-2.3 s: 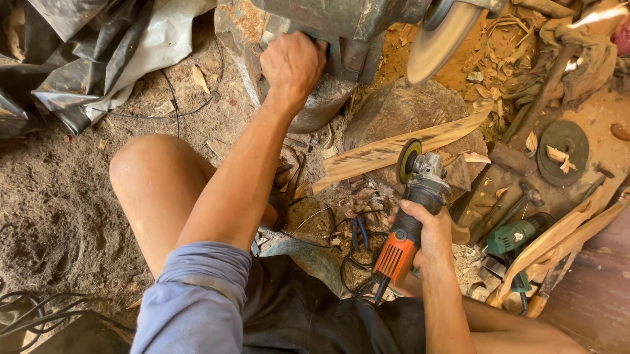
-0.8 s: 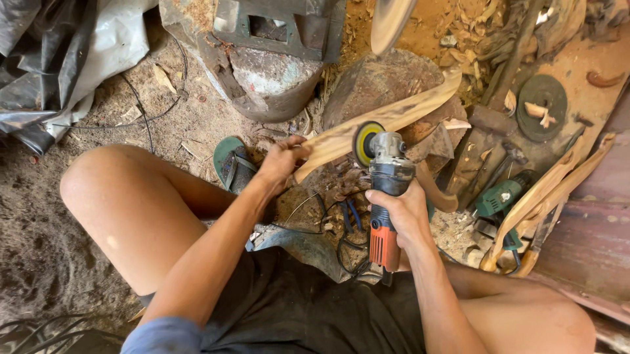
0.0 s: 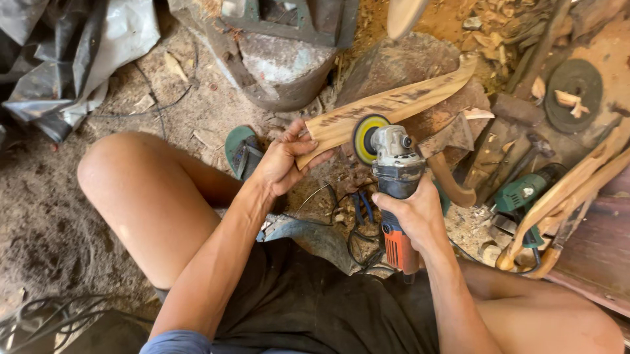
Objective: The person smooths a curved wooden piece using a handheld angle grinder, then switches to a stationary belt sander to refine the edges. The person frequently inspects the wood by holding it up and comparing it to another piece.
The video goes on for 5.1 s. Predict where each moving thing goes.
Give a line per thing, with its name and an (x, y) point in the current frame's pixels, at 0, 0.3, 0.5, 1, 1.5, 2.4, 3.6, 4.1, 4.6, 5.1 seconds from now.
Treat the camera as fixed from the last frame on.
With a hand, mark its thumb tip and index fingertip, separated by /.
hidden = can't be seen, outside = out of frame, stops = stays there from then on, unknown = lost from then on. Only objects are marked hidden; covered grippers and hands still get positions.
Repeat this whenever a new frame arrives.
orange and black angle grinder: (398, 189) (372, 185) (375, 183) (371, 180) (375, 176) (370, 177) (413, 175) (403, 174) (368, 179) (411, 167)
curved flat wooden piece: (390, 105) (389, 108) (384, 110) (383, 107) (382, 106) (381, 103) (374, 132) (372, 130) (377, 125) (376, 131)
left hand: (315, 139)/(319, 118) (295, 118)/(320, 117) (287, 120)/(317, 120) (288, 125)/(317, 127) (288, 127)/(317, 129) (298, 135)/(314, 132) (294, 164)/(293, 146) (293, 166)/(285, 145) (297, 173)/(289, 147) (300, 175)/(289, 148)
right hand: (375, 197)/(386, 179) (354, 202)/(373, 176) (358, 200)/(374, 173) (352, 197)/(371, 172) (355, 191)/(372, 164) (353, 194)/(371, 167) (392, 182)/(408, 164) (386, 184)/(406, 162) (356, 198)/(373, 172) (394, 182)/(404, 165)

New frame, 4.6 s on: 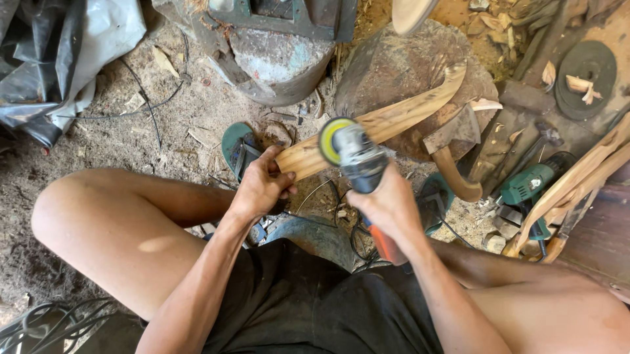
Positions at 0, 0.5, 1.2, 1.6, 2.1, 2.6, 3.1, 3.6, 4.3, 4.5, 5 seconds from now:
orange and black angle grinder: (365, 179) (409, 164) (350, 189) (420, 168) (401, 178) (388, 181) (444, 153) (351, 186) (352, 183) (339, 189) (426, 160)
curved flat wooden piece: (372, 126) (369, 133) (370, 128) (365, 134) (358, 137) (356, 130) (352, 135) (356, 132) (356, 133) (357, 134) (352, 138)
left hand: (293, 176)/(283, 148) (296, 177)/(283, 149) (291, 183)/(281, 149) (290, 185)/(283, 154) (286, 172)/(272, 148) (281, 173)/(269, 146) (273, 172)/(263, 145) (275, 173)/(265, 147) (274, 183)/(263, 152) (279, 184)/(271, 153) (278, 185)/(271, 157)
right hand: (354, 199)/(371, 171) (392, 180)/(402, 162) (342, 213)/(359, 179) (397, 174)/(413, 156) (386, 194)/(405, 171) (377, 200)/(394, 172) (424, 162)/(442, 144) (344, 206)/(363, 175) (342, 205)/(358, 177) (332, 208)/(350, 178) (405, 165)/(421, 150)

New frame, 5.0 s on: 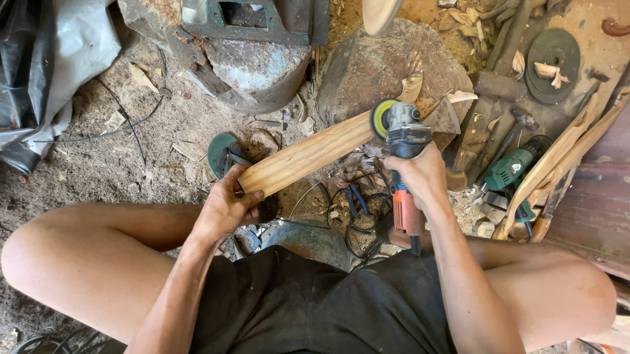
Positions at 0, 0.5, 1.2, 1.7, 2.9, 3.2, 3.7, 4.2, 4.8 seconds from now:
orange and black angle grinder: (407, 157) (348, 184) (330, 194) (359, 185) (319, 210) (330, 203) (321, 204) (324, 201) (363, 193)
left hand: (263, 195)/(253, 167) (266, 195)/(255, 167) (258, 202)/(256, 164) (266, 203)/(267, 165) (222, 154)/(270, 160) (220, 155)/(269, 160) (221, 155)/(273, 161) (223, 154)/(274, 167) (262, 158)/(272, 154)
right hand: (387, 164)/(401, 147) (339, 205)/(354, 174) (318, 216)/(333, 180) (339, 200)/(353, 175) (305, 228)/(322, 191) (312, 221)/(331, 186) (306, 223)/(324, 185) (310, 220)/(328, 186) (342, 204)/(353, 180)

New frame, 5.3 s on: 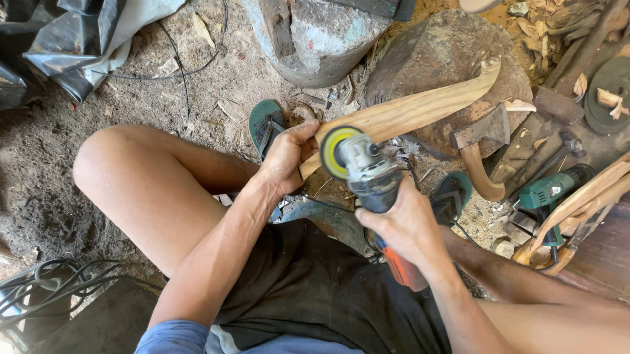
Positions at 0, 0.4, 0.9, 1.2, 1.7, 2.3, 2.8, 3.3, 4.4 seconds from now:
orange and black angle grinder: (379, 197) (388, 194) (444, 175) (389, 187) (454, 171) (444, 165) (406, 185) (453, 170) (522, 128)
curved flat wooden piece: (402, 115) (400, 117) (401, 118) (405, 117) (402, 121) (400, 120) (409, 116) (377, 122) (344, 105)
left hand: (314, 123)/(328, 129) (314, 124)/(326, 129) (310, 127)/(323, 131) (318, 132)/(325, 134) (323, 137)/(325, 137) (327, 143)/(324, 136) (329, 142)/(324, 138) (299, 139)/(294, 116) (269, 108)/(266, 102)
right hand: (363, 214)/(385, 182) (367, 209)/(388, 179) (420, 179)/(438, 159) (375, 201)/(398, 171) (430, 171)/(446, 156) (422, 169)/(438, 153) (389, 201)/(412, 176) (431, 180)/(458, 159) (498, 129)/(510, 118)

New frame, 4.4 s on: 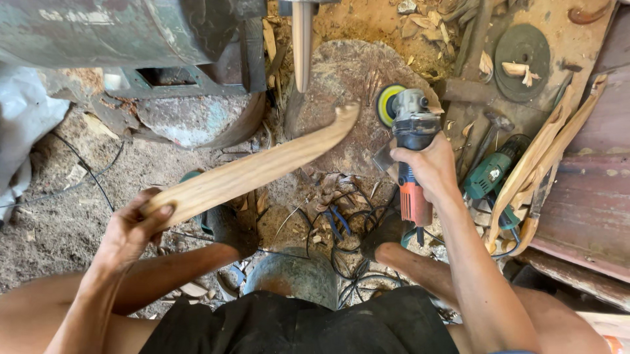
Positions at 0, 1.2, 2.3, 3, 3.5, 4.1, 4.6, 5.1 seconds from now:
orange and black angle grinder: (413, 148) (375, 145) (369, 165) (315, 207) (381, 187) (310, 233) (432, 185) (451, 196)
curved flat wooden piece: (251, 172) (251, 177) (256, 180) (255, 176) (284, 171) (285, 169) (315, 183) (385, 176)
left hand: (170, 210)/(170, 201) (172, 217)/(168, 200) (175, 221)/(172, 204) (176, 224)/(170, 204) (201, 236)/(206, 220) (205, 236)/(205, 218) (252, 270)/(263, 260) (373, 271)/(374, 253)
right hand: (393, 156)/(401, 140) (363, 159)/(380, 133) (358, 183)/(375, 155) (311, 228)/(326, 195) (361, 196)/(378, 172) (302, 255)/(316, 222) (413, 184)/(427, 170) (439, 185)/(452, 180)

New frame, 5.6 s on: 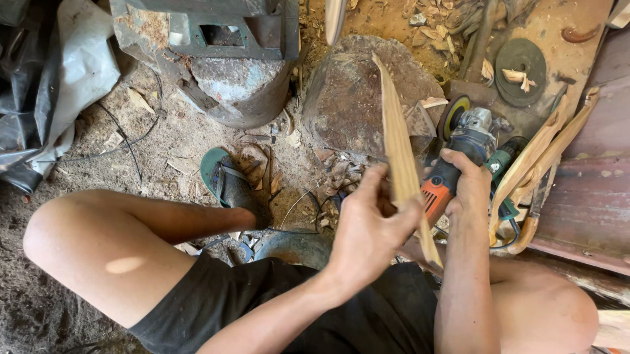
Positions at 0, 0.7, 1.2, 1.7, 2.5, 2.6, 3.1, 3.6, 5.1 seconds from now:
orange and black angle grinder: (455, 162) (458, 152) (396, 171) (328, 192) (425, 144) (431, 142) (464, 147) (501, 125) (484, 125)
curved flat wooden piece: (399, 148) (404, 149) (332, 134) (323, 128) (336, 86) (342, 78) (342, 78) (342, 78) (339, 98)
left hand: (421, 199)/(408, 175) (445, 207)/(426, 179) (269, 176)/(292, 171) (245, 172)/(264, 176) (304, 150)/(300, 147) (311, 156)/(289, 149) (433, 199)/(429, 154) (478, 185)/(490, 142) (335, 146)/(328, 141)
right hand: (446, 151)/(451, 151) (446, 152)/(448, 152) (380, 177)/(387, 162) (316, 211)/(328, 178) (418, 129)/(424, 127) (427, 126)/(428, 126) (477, 134)/(453, 128) (483, 126)/(482, 128) (499, 145)/(523, 144)

